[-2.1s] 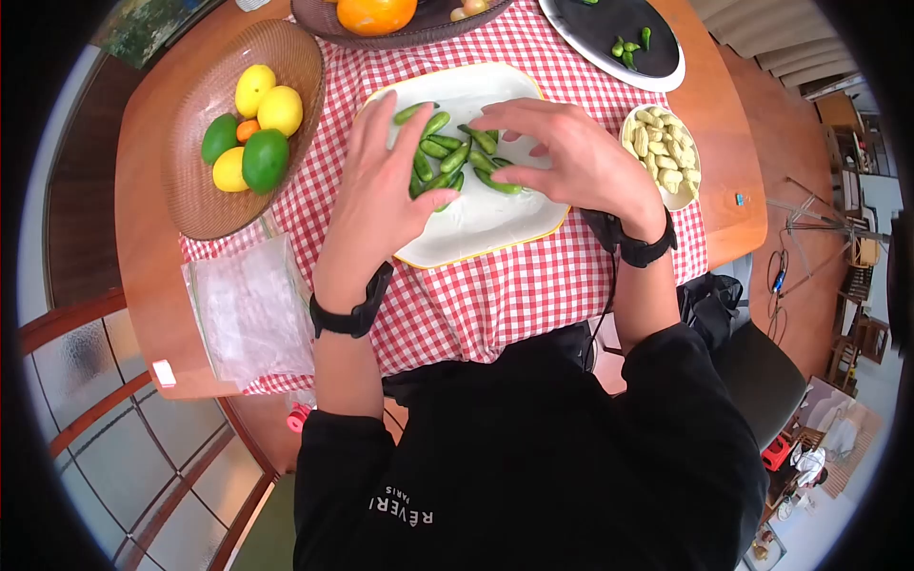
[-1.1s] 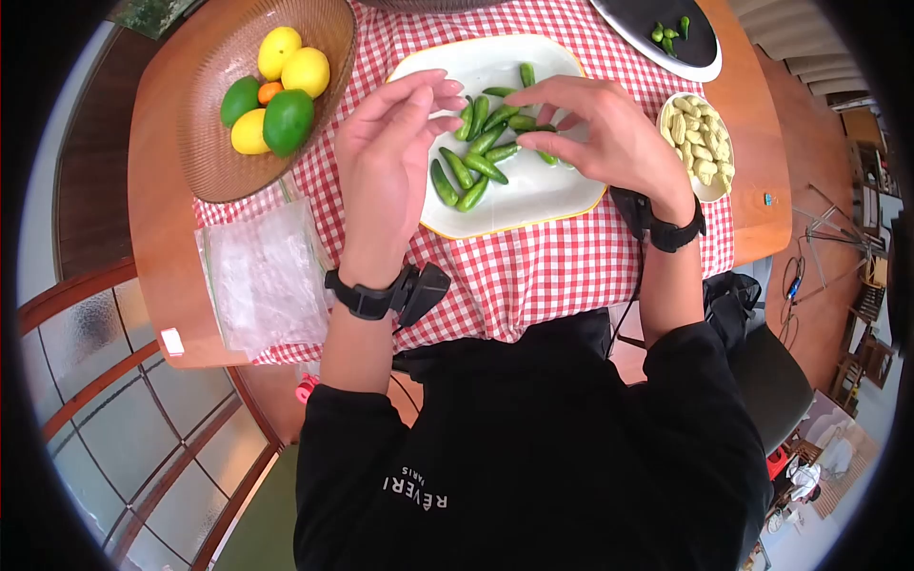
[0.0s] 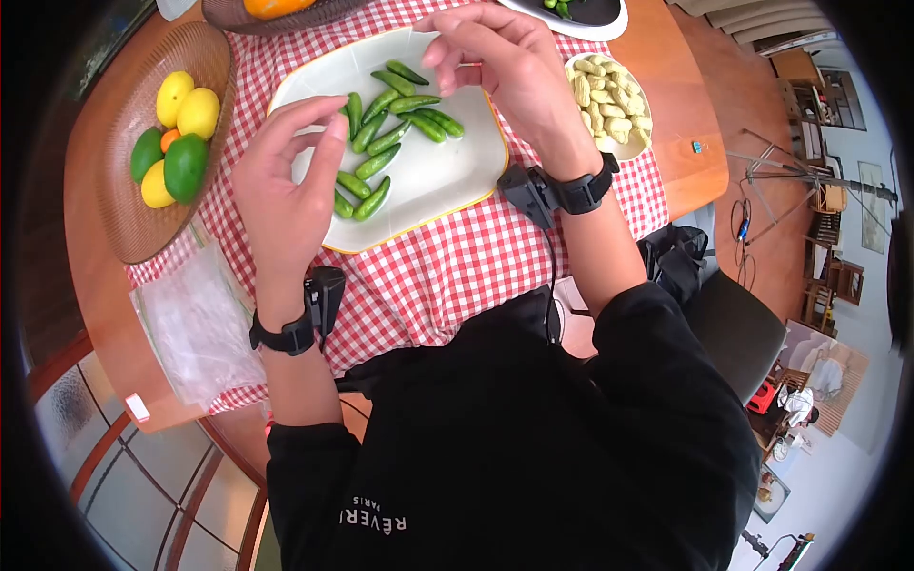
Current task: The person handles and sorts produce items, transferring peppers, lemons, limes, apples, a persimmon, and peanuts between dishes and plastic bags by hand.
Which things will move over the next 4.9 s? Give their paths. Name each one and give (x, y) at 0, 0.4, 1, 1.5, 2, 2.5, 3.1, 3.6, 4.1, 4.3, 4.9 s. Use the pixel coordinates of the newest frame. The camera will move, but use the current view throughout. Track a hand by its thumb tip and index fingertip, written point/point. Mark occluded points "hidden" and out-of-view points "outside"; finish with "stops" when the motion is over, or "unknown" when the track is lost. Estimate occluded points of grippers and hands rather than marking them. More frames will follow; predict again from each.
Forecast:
pile of green peppers: (386, 131) (391, 132) (394, 134) (389, 141) (381, 145) (388, 133) (391, 155) (368, 125) (376, 144) (388, 141) (380, 138)
left hand: (338, 124)/(335, 100) (375, 175)/(372, 122) (369, 172)/(365, 128) (365, 178)/(373, 150) (360, 188)/(351, 122) (357, 176)/(359, 139) (346, 182)/(367, 148) (370, 179)/(372, 128) (365, 168)/(363, 128) (361, 157)/(353, 122) (362, 192)/(354, 115)
right hand: (446, 21)/(419, 29) (423, 154)/(397, 109) (420, 141)/(395, 110) (426, 155)/(381, 115) (426, 151)/(396, 115) (413, 115)/(393, 69) (425, 160)/(379, 119) (411, 150)/(378, 117) (404, 154)/(374, 115) (414, 86)/(404, 57) (422, 161)/(374, 96)

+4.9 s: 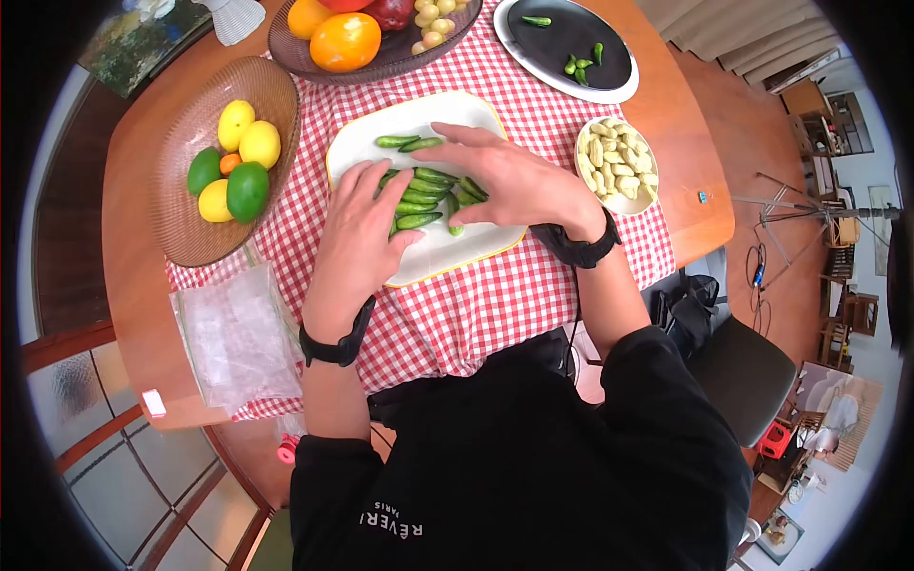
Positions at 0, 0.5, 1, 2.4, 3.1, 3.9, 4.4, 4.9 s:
small handful of green peppers: (578, 64) (578, 64) (578, 64) (566, 51) (603, 35) (550, 17) (567, 32) (438, 205)
left hand: (407, 235)/(405, 169) (411, 215)/(413, 190) (417, 213)/(413, 178) (410, 202)/(407, 174) (407, 201)/(399, 173) (408, 203)/(402, 175) (398, 194)/(391, 168) (399, 195)/(391, 168)
right hand: (460, 213)/(423, 154) (455, 206)/(436, 187) (455, 159)/(450, 135) (576, 70)/(558, 56) (608, 31)/(602, 26) (567, 23)/(549, 3) (558, 43)/(547, 25) (457, 217)/(428, 190)

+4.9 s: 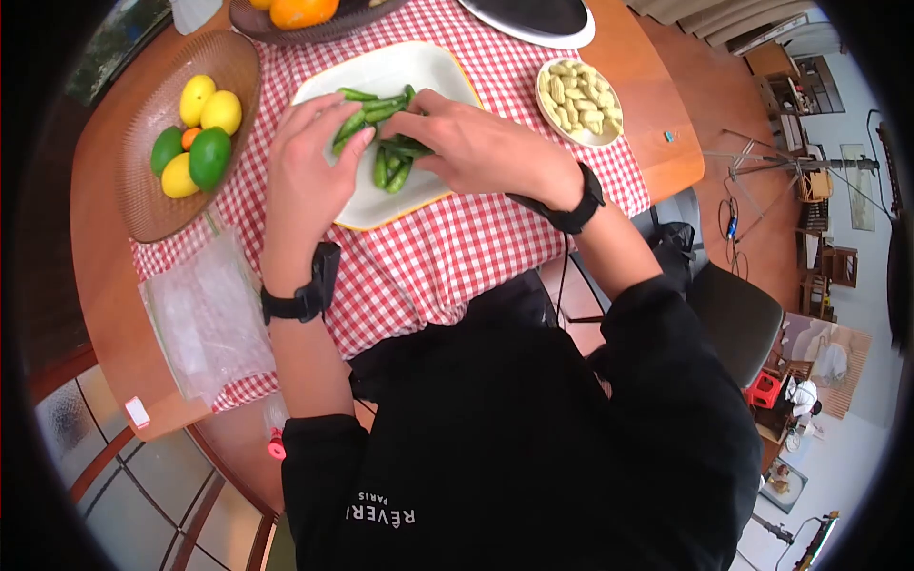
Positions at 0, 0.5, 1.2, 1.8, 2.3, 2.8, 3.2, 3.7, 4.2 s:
pile of green peppers: (383, 128) (393, 141) (402, 150) (398, 147) (402, 148) (399, 143) (398, 135) (392, 126) (401, 142)
left hand: (362, 133)/(352, 108) (372, 162)/(373, 120) (370, 161)/(370, 127) (367, 160)/(377, 128) (380, 176)/(381, 126) (366, 143)/(368, 126) (358, 164)/(353, 116) (365, 158)/(372, 120) (376, 171)/(387, 132)
right hand: (422, 152)/(391, 127) (414, 107)/(404, 87) (425, 120)/(400, 102) (427, 141)/(397, 122) (435, 161)/(382, 112) (416, 123)/(394, 106) (428, 128)/(398, 93) (422, 121)/(401, 102) (424, 152)/(386, 123)

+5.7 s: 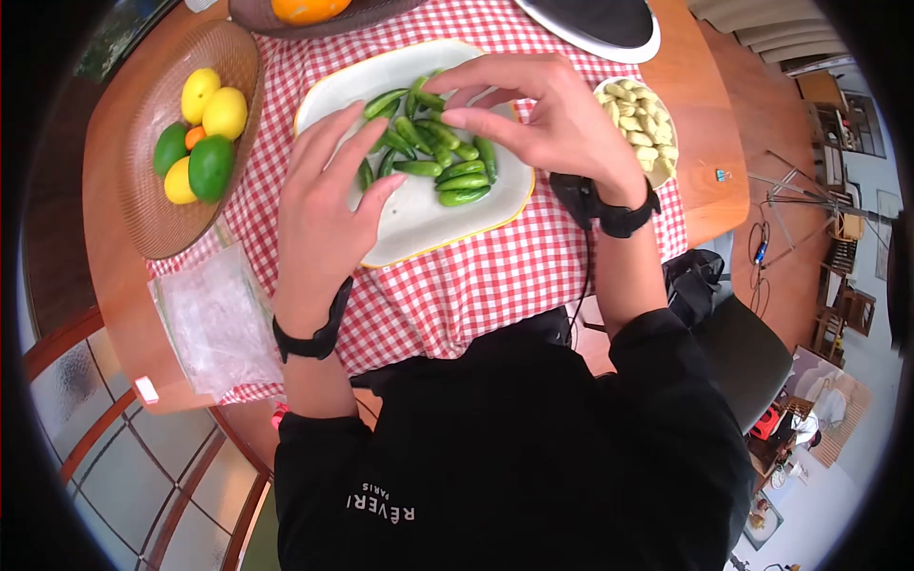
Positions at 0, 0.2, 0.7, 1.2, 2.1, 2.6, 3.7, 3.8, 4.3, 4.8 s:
pile of green peppers: (431, 143) (425, 144) (417, 157) (414, 149) (427, 151) (416, 142) stops
left hand: (385, 179)/(379, 120) (382, 199)/(384, 134) (395, 185)/(387, 158) (384, 193)/(390, 157) (401, 203)/(397, 159) (388, 194)/(384, 143) (383, 196)/(374, 133) (385, 195)/(388, 154) (376, 180)/(380, 151) (384, 194)/(391, 163)
right hand: (451, 123)/(433, 89) (452, 158)/(418, 111) (441, 171)/(418, 152) (440, 170)/(416, 136) (443, 137)/(436, 120) (450, 159)/(433, 122) (463, 167)/(426, 107) (460, 179)/(419, 124) (448, 131)/(434, 110) (437, 178)/(417, 153)

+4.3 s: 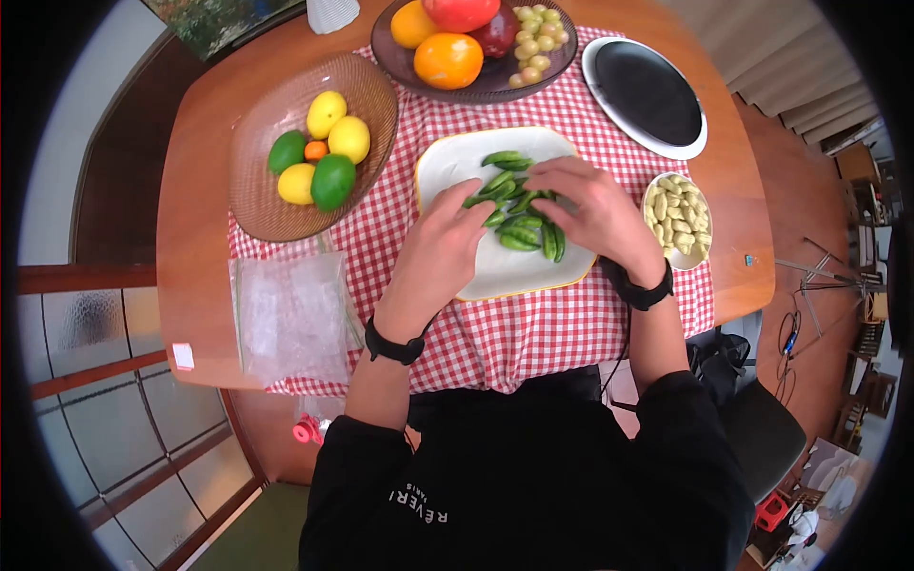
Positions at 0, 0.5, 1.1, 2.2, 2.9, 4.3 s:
few green peppers: hidden hidden hidden (506, 214) (516, 197) (559, 194)
left hand: (481, 230)/(489, 208) (482, 243)/(493, 219) (479, 242)/(492, 223) (493, 229)/(503, 209) (499, 224)/(495, 185) (330, 338)/(325, 349)
right hand: (542, 204)/(534, 186) (529, 238)/(517, 216) (540, 236)/(524, 223) (517, 231)/(504, 197) (533, 213)/(520, 187) (561, 213)/(562, 189)

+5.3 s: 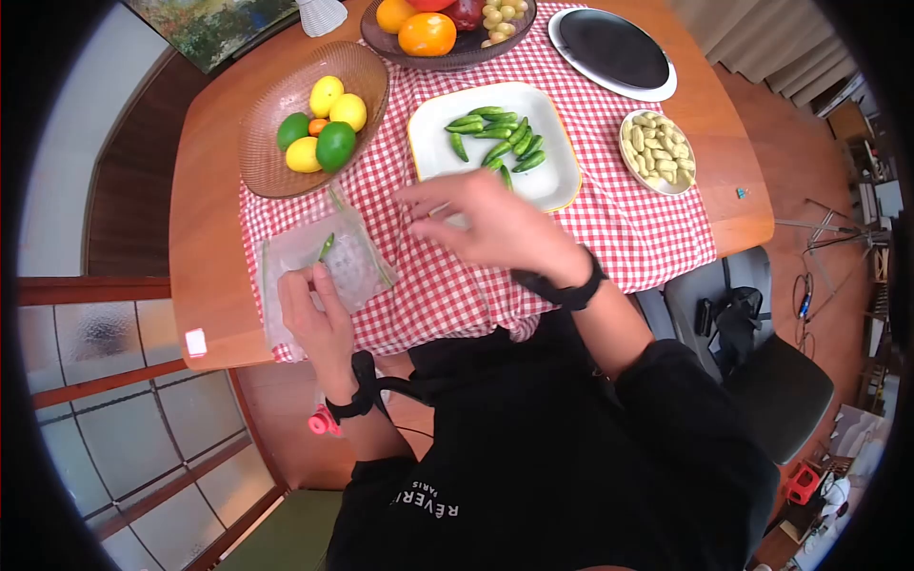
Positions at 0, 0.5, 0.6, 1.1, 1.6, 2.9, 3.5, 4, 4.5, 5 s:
few green peppers: (327, 247) (339, 228) (335, 226) stops
clear plastic zip bag: (323, 271) (335, 247) (335, 242) stops
left hand: (319, 267)/(318, 278) (341, 237)/(335, 248) (351, 248)/(343, 259) (477, 203)/(468, 174) (487, 166)/(482, 144) (580, 230)/(574, 200) (578, 235)/(571, 234) (509, 190)/(503, 152) (463, 200)/(468, 182) (487, 198)/(486, 145)
right hand: (423, 228)/(395, 197) (503, 193)/(475, 164) (504, 190)/(481, 170) (518, 140)/(510, 122) (520, 109)/(516, 104) (590, 35)/(566, 25) (557, 50)/(537, 41) (549, 57)/(531, 52) (525, 179)/(506, 151) (523, 177)/(492, 124)

